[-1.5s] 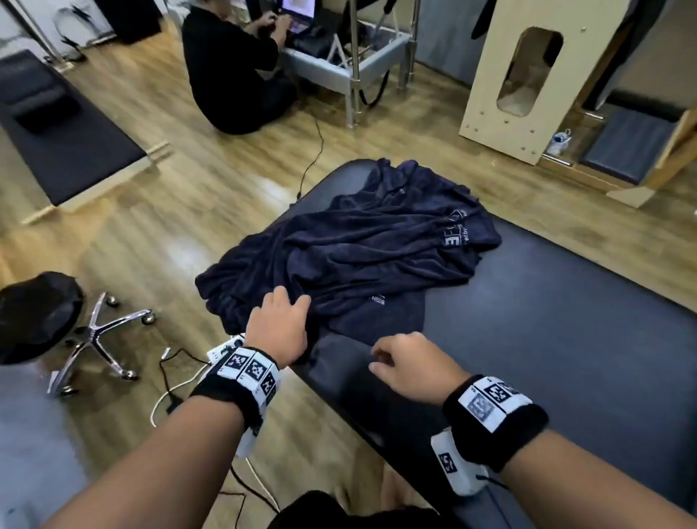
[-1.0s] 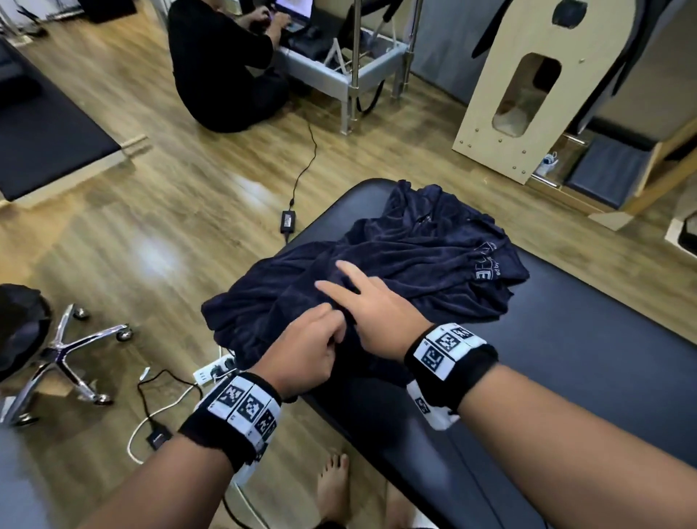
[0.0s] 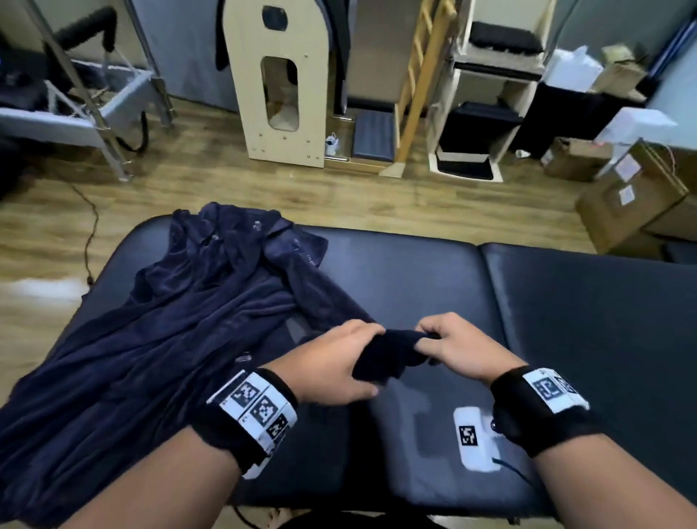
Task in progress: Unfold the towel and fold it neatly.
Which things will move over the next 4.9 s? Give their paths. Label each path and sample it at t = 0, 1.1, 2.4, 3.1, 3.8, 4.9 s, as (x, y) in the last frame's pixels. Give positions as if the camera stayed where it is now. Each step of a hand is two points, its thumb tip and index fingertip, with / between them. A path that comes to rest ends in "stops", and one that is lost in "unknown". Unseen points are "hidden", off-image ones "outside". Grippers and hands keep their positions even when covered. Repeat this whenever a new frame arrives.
navy towel with white logo: (343, 311) (498, 315) (489, 74) (546, 283) (563, 396) (467, 315)
left hand: (383, 387)/(387, 337) (510, 308)/(531, 301) outside (499, 306)/(500, 301) (505, 434)/(497, 446) (409, 250)/(405, 254)
right hand: (420, 349)/(424, 357) (583, 282)/(584, 281) outside (685, 334)/(670, 325) outside (508, 251)/(504, 251)

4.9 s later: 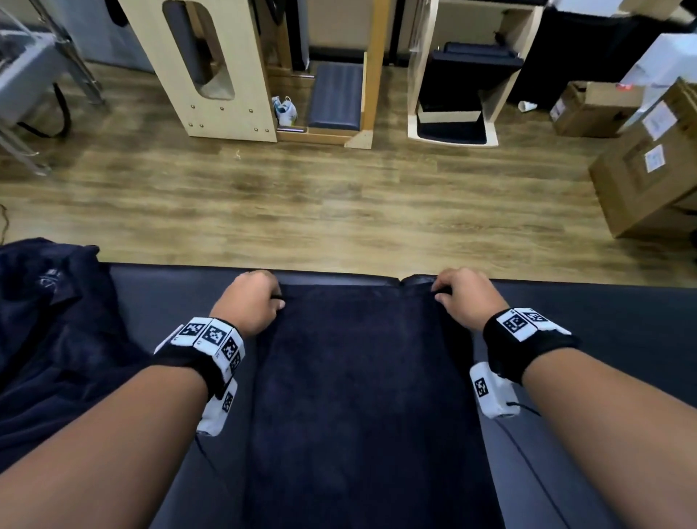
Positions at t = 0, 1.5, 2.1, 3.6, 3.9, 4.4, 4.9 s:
navy towel with white logo: (365, 404) (439, 399) outside (588, 433) (617, 454) (686, 513) (684, 512)
left hand: (280, 303)/(273, 310) (367, 278)/(388, 274) (682, 383)/outside (535, 426)/(531, 397) (611, 501)/(589, 477) outside outside
right hand: (437, 296)/(432, 295) (608, 324)/(609, 336) outside outside outside outside outside

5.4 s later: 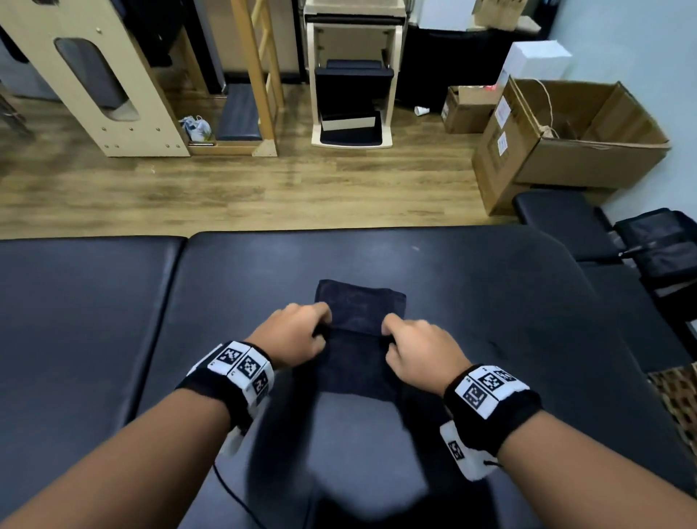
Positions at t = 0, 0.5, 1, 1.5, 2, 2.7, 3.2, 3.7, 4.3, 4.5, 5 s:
navy towel with white logo: (358, 340) (362, 327) (370, 345) (442, 346) (519, 260) stops
left hand: (317, 343)/(325, 329) (328, 319)/(316, 312) (343, 343)/(326, 351) (427, 340)/(410, 342) (515, 249)/(498, 249) (483, 356)/(483, 362) outside outside outside outside outside
right hand: (398, 348)/(390, 339) (385, 323)/(402, 319) (402, 348)/(415, 353) (488, 344)/(492, 345) (564, 257)/(564, 260) (560, 331)/(552, 324) (506, 493)/(502, 485) outside outside outside outside

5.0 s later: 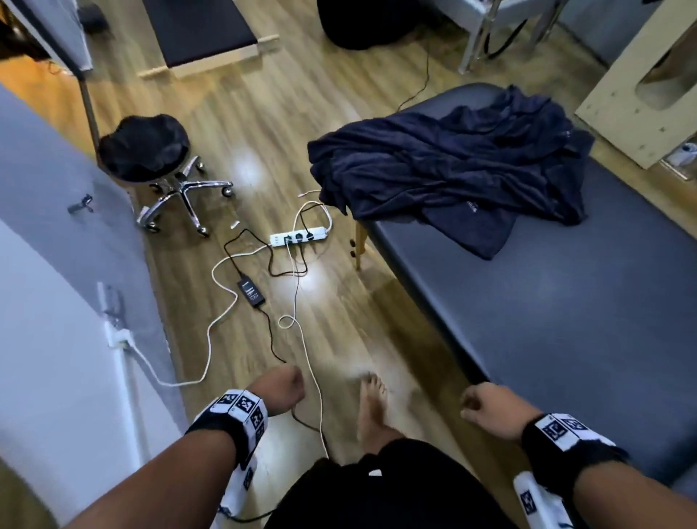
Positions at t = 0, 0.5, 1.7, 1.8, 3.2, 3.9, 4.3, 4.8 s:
navy towel with white logo: hidden hidden (546, 120) (585, 144) outside outside outside hidden
left hand: (300, 390)/(297, 395) (363, 225)/(360, 229) (519, 109)/(533, 101) (565, 118)/(583, 114) outside outside unknown
right hand: (462, 413)/(463, 409) (443, 265)/(450, 271) (598, 207)/(617, 205) (635, 233)/(655, 232) outside outside unknown

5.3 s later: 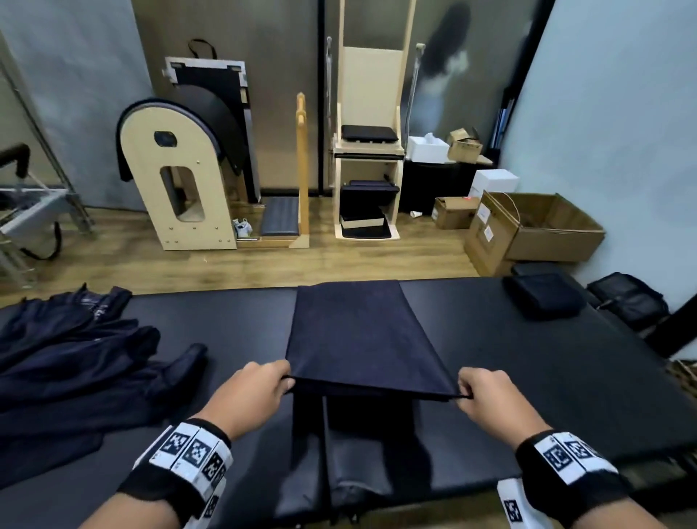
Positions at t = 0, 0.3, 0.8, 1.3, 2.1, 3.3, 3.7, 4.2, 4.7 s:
navy towel with white logo: (362, 340) (376, 408) (381, 447) (381, 450) (391, 450) (375, 253) (373, 363) (367, 350) (360, 355)
left hand: (292, 381)/(280, 390) (300, 431)/(286, 448) (305, 388)/(304, 395) (328, 395)/(325, 400) (333, 395)/(331, 393) (303, 295)/(311, 289) (313, 415)/(315, 413) (308, 329)/(309, 329) (311, 346)/(311, 341)
right hand: (458, 406)/(476, 405) (486, 468)/(497, 457) (459, 396)/(454, 400) (455, 421)/(452, 420) (466, 422)/(467, 421) (457, 280)/(449, 275) (459, 406)/(455, 404) (424, 322)/(422, 318) (402, 383)/(395, 362)

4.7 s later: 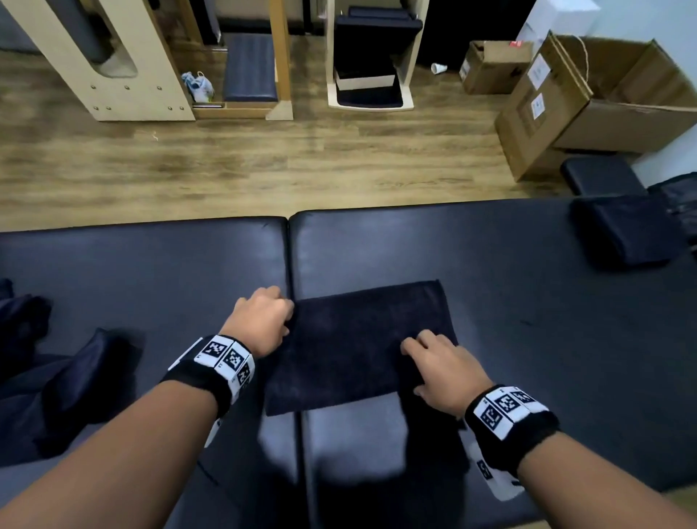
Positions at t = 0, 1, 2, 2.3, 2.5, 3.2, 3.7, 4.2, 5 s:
navy towel with white logo: (357, 346) (435, 433) (428, 337) (426, 339) (454, 348) outside outside outside hidden
left hand: (283, 329)/(282, 323) outside/(377, 485) (396, 328)/(365, 322) (401, 341)/(374, 338) (429, 349)/(409, 349) (675, 236)/(657, 244) (653, 253)/(636, 246) (593, 396)/(603, 400) outside
right hand: (418, 392)/(408, 356) outside/(447, 505) (448, 334)/(468, 333) (451, 334)/(462, 343) (481, 338)/(486, 339) outside outside (665, 310)/(646, 287) outside

